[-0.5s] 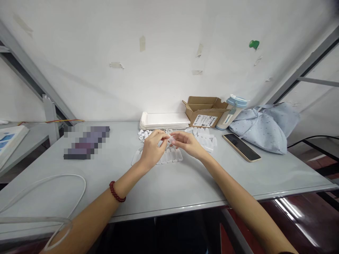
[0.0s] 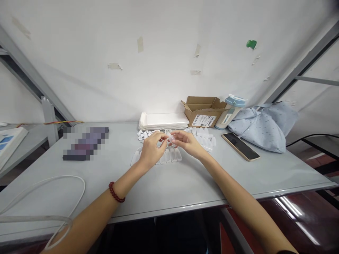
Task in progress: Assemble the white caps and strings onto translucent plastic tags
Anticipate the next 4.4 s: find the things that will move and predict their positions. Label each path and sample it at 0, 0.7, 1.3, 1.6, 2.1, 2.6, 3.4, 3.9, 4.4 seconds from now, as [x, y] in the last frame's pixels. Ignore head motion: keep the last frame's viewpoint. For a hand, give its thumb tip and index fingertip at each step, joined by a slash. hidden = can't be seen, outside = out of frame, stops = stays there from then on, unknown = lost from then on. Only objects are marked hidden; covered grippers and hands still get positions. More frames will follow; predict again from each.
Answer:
small translucent plastic bottle: [171, 139] [171, 140] [172, 139] [173, 141] [177, 147] [186, 152] stops
left hand: [166, 139]/[170, 140] [169, 144]/[171, 134] [172, 145]/[174, 131] [171, 145]/[177, 134] [177, 150]/[181, 138] [186, 156]/[188, 145] [184, 158]/[185, 151] [184, 159]/[184, 151] [162, 138]/[167, 135]
right hand: [172, 140]/[170, 136] [172, 139]/[169, 135] [173, 138]/[169, 136] [172, 137]/[168, 137] [175, 142]/[173, 146] [183, 148]/[183, 151] [184, 151]/[184, 152] [185, 150]/[185, 152] [187, 142]/[188, 144]

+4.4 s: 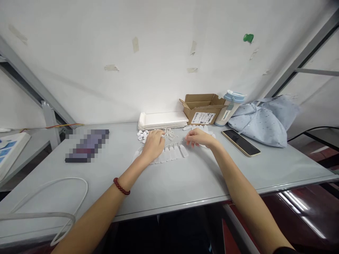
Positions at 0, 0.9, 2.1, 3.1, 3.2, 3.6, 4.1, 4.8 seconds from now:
small translucent plastic bottle: [188, 128] [188, 128] [171, 134] [172, 134] [172, 135] [173, 136] [171, 140] [169, 139]
left hand: [161, 137]/[166, 134] [166, 140]/[173, 139] [162, 141]/[166, 131] [167, 144]/[175, 134] [167, 144]/[175, 134] [170, 144]/[174, 137] [169, 139]/[170, 144] [167, 139]/[171, 138]
right hand: [187, 141]/[187, 142] [193, 132]/[188, 131] [171, 137]/[168, 132] [171, 136]/[171, 134] [171, 136]/[172, 134] [172, 135]/[174, 132] [167, 142]/[171, 139] [169, 143]/[167, 136]

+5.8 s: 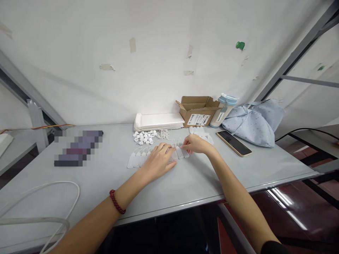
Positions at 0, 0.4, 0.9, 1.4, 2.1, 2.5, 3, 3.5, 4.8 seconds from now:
small translucent plastic bottle: hidden hidden hidden [192, 130] [192, 130] [192, 130] [192, 130] [188, 134] [171, 142]
left hand: [175, 161]/[176, 150] [175, 161]/[177, 151] [175, 159]/[176, 149] [175, 158]/[176, 149] [175, 159]/[176, 149] [170, 148]/[168, 144] [168, 142]/[164, 143] [165, 135]/[164, 136] [163, 142]/[168, 139]
right hand: [183, 148]/[186, 152] [183, 148]/[184, 151] [184, 146]/[185, 150] [184, 147]/[185, 149] [181, 146]/[184, 149] [195, 133]/[193, 131] [191, 135]/[191, 134] [188, 137]/[188, 136] [168, 145]/[166, 142]

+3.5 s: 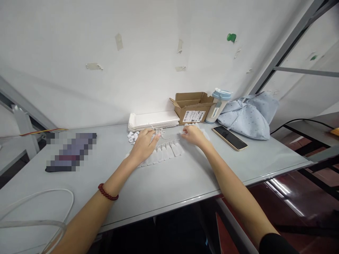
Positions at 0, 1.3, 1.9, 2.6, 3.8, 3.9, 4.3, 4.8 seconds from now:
small translucent plastic bottle: [183, 132] [164, 141] [165, 141] [164, 140] stops
left hand: [159, 134]/[159, 135] [157, 141]/[162, 138] [158, 141]/[163, 139] [159, 141]/[162, 137] [158, 143]/[165, 141] [157, 142]/[163, 140] [158, 144]/[165, 141] [158, 144]/[162, 136]
right hand: [184, 135]/[184, 134] [162, 144]/[160, 141] [163, 144]/[160, 140] [162, 142]/[158, 139] [164, 140]/[159, 136] stops

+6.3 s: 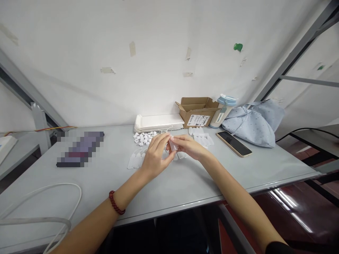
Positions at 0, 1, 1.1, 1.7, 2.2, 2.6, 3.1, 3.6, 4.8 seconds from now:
small translucent plastic bottle: [173, 145] [188, 146] [188, 146] [188, 148] [173, 154] [143, 190] [139, 186] [137, 182] [140, 183]
left hand: [173, 150]/[174, 137] [189, 152]/[190, 142] [189, 152]/[189, 142] [190, 151]/[188, 147] [173, 159]/[173, 145] [141, 201]/[146, 180] [137, 195]/[140, 179] [136, 192]/[139, 177] [160, 137]/[164, 137]
right hand: [171, 138]/[168, 147] [188, 148]/[193, 151] [188, 148]/[194, 151] [187, 145]/[193, 149] [189, 130]/[188, 135] [154, 180]/[150, 177] [148, 187]/[140, 178] [148, 187]/[138, 177] [189, 135]/[184, 132]

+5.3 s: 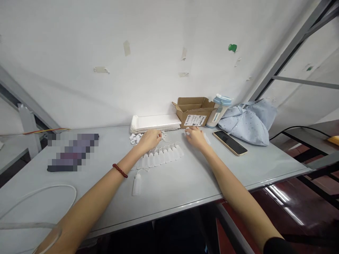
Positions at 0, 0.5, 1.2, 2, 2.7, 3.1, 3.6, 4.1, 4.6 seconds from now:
small translucent plastic bottle: [188, 133] [185, 132] [164, 150] [161, 149] [159, 152] [158, 149] [161, 154] [158, 159] [147, 186]
left hand: [158, 137]/[161, 141] [155, 125]/[155, 126] [155, 151]/[157, 152] [156, 151]/[156, 150] [155, 149]/[154, 159] [156, 148]/[157, 154] [163, 160]/[163, 147] [161, 166]/[160, 152] [148, 195]/[150, 175]
right hand: [187, 135]/[185, 132] [185, 135]/[182, 131] [160, 152]/[160, 148] [160, 152]/[156, 147] [158, 155]/[155, 150] [160, 152]/[158, 148] [159, 147]/[157, 149] [157, 151]/[158, 159] [150, 179]/[151, 185]

